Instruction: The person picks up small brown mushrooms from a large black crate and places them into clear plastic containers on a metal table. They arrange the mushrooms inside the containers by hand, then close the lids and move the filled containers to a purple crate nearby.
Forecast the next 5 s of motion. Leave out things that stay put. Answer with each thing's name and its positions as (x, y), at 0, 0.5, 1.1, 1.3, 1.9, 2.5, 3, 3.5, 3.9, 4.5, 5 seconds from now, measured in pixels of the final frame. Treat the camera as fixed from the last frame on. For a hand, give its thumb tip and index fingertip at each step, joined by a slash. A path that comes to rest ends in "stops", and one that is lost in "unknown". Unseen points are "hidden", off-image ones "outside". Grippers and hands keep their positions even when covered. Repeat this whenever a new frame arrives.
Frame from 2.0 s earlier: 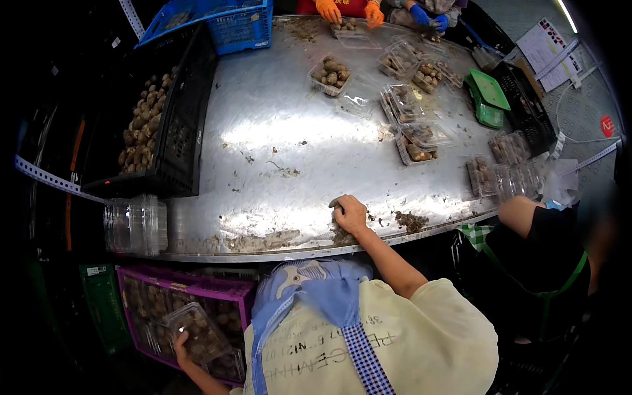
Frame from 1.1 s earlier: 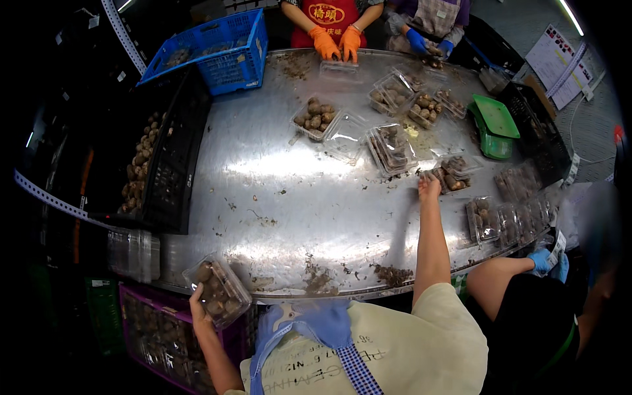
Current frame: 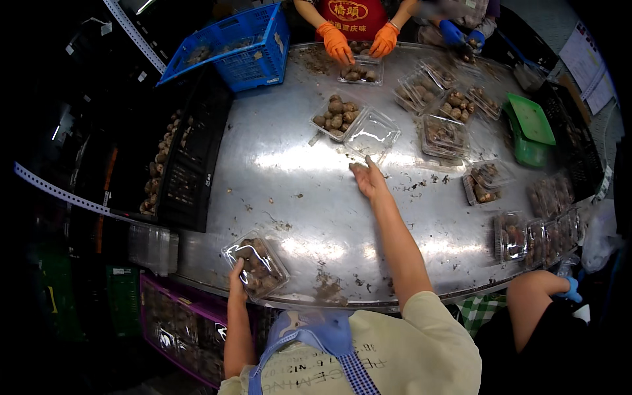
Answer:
clear plastic clamshell of brown produce: (257, 266) (260, 267) (262, 262) (262, 265) (257, 265) (255, 267) (273, 256) (273, 259) (273, 258) (272, 257) (268, 252)
clear hinged plastic container of round brown produce: (337, 117) (362, 144) (386, 164) (384, 165) (391, 177) (447, 122) (454, 124) stops
left hand: (240, 259)/(247, 256) (245, 263)/(250, 259) (246, 260)/(251, 256) (245, 260)/(250, 257) (238, 260)/(247, 255) (237, 262)/(244, 256) (257, 254)/(260, 252) (145, 255)/(164, 224) (96, 345)/(76, 327) unknown
right hand: (367, 157)/(356, 163) (408, 149)/(411, 138) (394, 164)/(410, 160) (395, 177)/(408, 172) (405, 191)/(408, 182) (460, 130)/(464, 139) (356, 232)/(363, 220) (283, 272)/(286, 249) (287, 267)/(287, 253) (288, 264)/(287, 253) (272, 268)/(274, 245)

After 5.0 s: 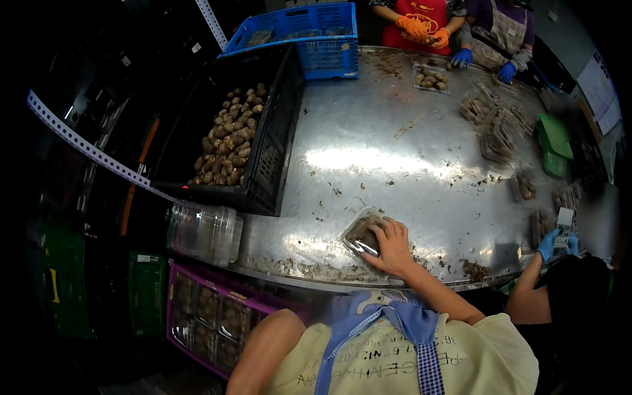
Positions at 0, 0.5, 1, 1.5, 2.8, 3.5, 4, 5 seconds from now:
clear plastic clamshell of brown produce: (368, 235) (361, 247) (365, 257) (379, 251) (381, 252) (366, 257) stops
brown oval mushroom: hidden hidden hidden hidden (357, 251) (345, 256) (336, 258) (393, 215)
right hand: (367, 252)/(372, 228) (351, 251)/(353, 224) (354, 266)/(356, 237) (386, 205)/(382, 193) (413, 219)/(415, 205) (361, 255)/(365, 249) (352, 255)/(354, 242) (394, 214)/(403, 204)

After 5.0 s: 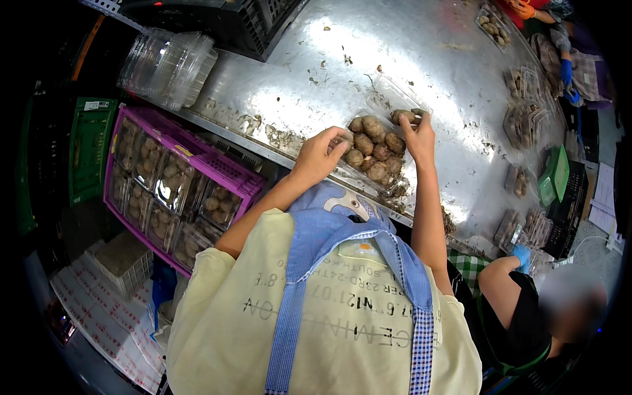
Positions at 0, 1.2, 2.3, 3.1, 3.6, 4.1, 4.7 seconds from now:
brown oval mushroom: (403, 118) (399, 95) stops
brown oval mushroom: hidden (354, 137) (338, 142) (410, 114) (421, 110) stops
brown oval mushroom: hidden hidden hidden (345, 145) (345, 139) (357, 141) (353, 143)
left hand: (346, 146)/(347, 139) (352, 152)/(352, 127) (345, 149)/(342, 130) (338, 148)/(336, 135) (343, 137)/(339, 118) (359, 154)/(359, 130) (343, 142)/(352, 124)
right hand: (400, 117)/(412, 113) (365, 141)/(365, 133) (352, 138)/(346, 136) (402, 134)/(409, 122) (392, 155)/(406, 143) (366, 155)/(375, 144) (375, 147)/(374, 144)

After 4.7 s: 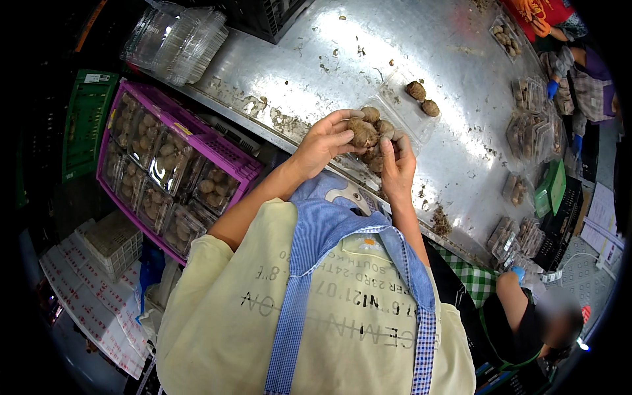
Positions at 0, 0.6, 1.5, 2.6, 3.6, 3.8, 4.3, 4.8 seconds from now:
brown oval mushroom: (362, 133) (352, 132) (419, 122) (422, 113) stops
brown round mushroom: hidden hidden hidden (342, 138) (377, 143) (377, 142) (378, 141) (375, 145)
left hand: (352, 131)/(362, 115) (343, 126)/(357, 114) (381, 172)/(379, 151) (351, 114)/(353, 127) (375, 158)/(382, 131) (378, 156)/(381, 131) (378, 150)/(379, 137) (371, 159)/(382, 134)
right hand: (383, 139)/(382, 137) (418, 139)/(413, 137) (411, 126)/(426, 120) (383, 152)/(401, 140) (382, 150)/(394, 135) (389, 143)/(385, 137) (393, 142)/(383, 137) (384, 146)/(383, 136)

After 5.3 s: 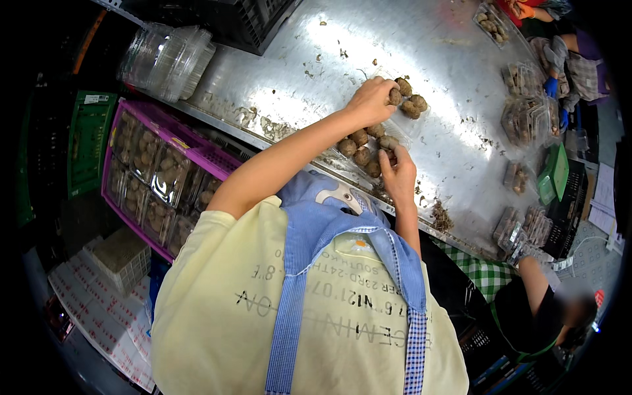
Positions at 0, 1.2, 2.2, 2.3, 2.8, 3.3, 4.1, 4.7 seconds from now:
brown round mushroom: (394, 97) (377, 84) stops
small dark brown mushroom: (388, 144) (391, 102) stops
brown oval mushroom: hidden (364, 132) (346, 132) (340, 125) (345, 131) (350, 140) (356, 138) (355, 147)
left hand: (392, 107)/(394, 89) (356, 141)/(352, 117) (355, 146)/(356, 123) (348, 137)/(349, 117) (353, 144)/(354, 121) (355, 152)/(358, 129) (360, 147)/(362, 128) (347, 140)/(351, 135)
right hand: (382, 154)/(385, 146) (366, 148)/(375, 130) (375, 135)/(372, 134) (380, 135)/(377, 135) (393, 139)/(399, 127) (358, 141)/(358, 131) (352, 152)/(360, 128) (352, 159)/(360, 135)

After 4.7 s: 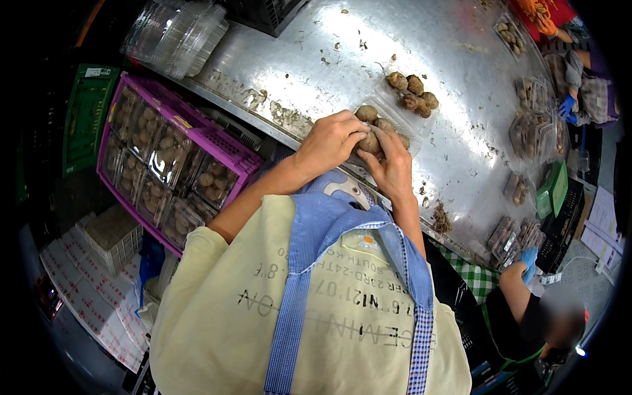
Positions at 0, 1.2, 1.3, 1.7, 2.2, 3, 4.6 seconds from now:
brown oval mushroom: (369, 142) (422, 118) stops
brown oblong mushroom: hidden (385, 127) (385, 127) (380, 128) (394, 126) (368, 127) (398, 91)
left hand: (362, 134)/(366, 130) (340, 117)/(340, 119) (337, 113)/(338, 118) (341, 113)/(332, 124) (348, 118)/(342, 119) (362, 129)/(361, 121) (339, 122)/(340, 116)
right hand: (363, 154)/(374, 130) (414, 125)/(429, 118) (415, 124)/(430, 117) (381, 136)/(385, 122) (410, 122)/(394, 123) (384, 126)/(369, 124) (386, 138)/(380, 118)

